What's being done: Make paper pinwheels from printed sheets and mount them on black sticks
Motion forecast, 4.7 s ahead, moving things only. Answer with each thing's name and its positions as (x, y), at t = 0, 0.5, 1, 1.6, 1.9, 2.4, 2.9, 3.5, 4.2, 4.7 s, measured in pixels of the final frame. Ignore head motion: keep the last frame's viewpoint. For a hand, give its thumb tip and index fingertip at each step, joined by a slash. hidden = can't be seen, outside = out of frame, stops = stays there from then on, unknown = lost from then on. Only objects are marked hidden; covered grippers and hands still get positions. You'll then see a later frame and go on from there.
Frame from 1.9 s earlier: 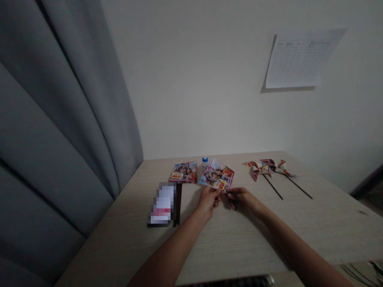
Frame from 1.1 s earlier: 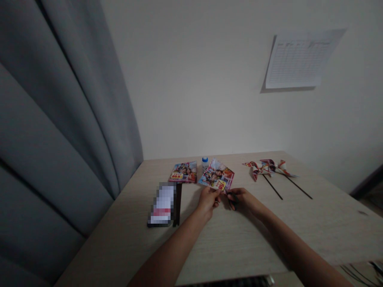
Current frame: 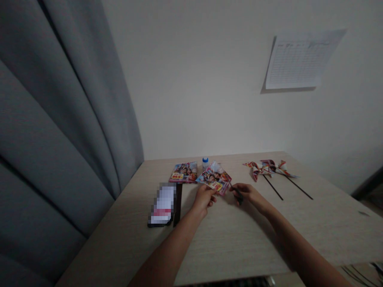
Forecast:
colorful printed paper square: (215, 178) (222, 182) (223, 186) (226, 178) (229, 174) (223, 176) (223, 175) (222, 174) (219, 172) (217, 171)
black-handled scissors: (235, 192) (242, 179) (237, 183) (243, 178) (247, 175) (241, 178) (240, 180) (239, 179) (238, 188) (238, 196)
left hand: (217, 191)/(215, 189) (215, 192)/(214, 192) (212, 190)/(210, 193) (212, 185)/(208, 189) (218, 192)/(212, 190) (222, 187)/(221, 187) (217, 183)/(215, 186) (226, 189)/(223, 187) (222, 183)/(219, 183) (221, 181)/(218, 182)
right hand: (232, 192)/(231, 193) (242, 184)/(240, 176) (238, 191)/(235, 182) (243, 184)/(242, 176) (244, 181)/(245, 173) (239, 183)/(240, 176) (235, 185)/(238, 178) (234, 184)/(238, 178) (235, 186)/(236, 190) (234, 194)/(235, 199)

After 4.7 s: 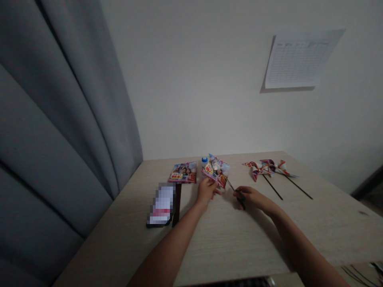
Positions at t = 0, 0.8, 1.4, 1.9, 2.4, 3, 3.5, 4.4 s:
right hand: (233, 194)/(235, 199) (232, 195)/(233, 199) (233, 202)/(230, 203) unknown

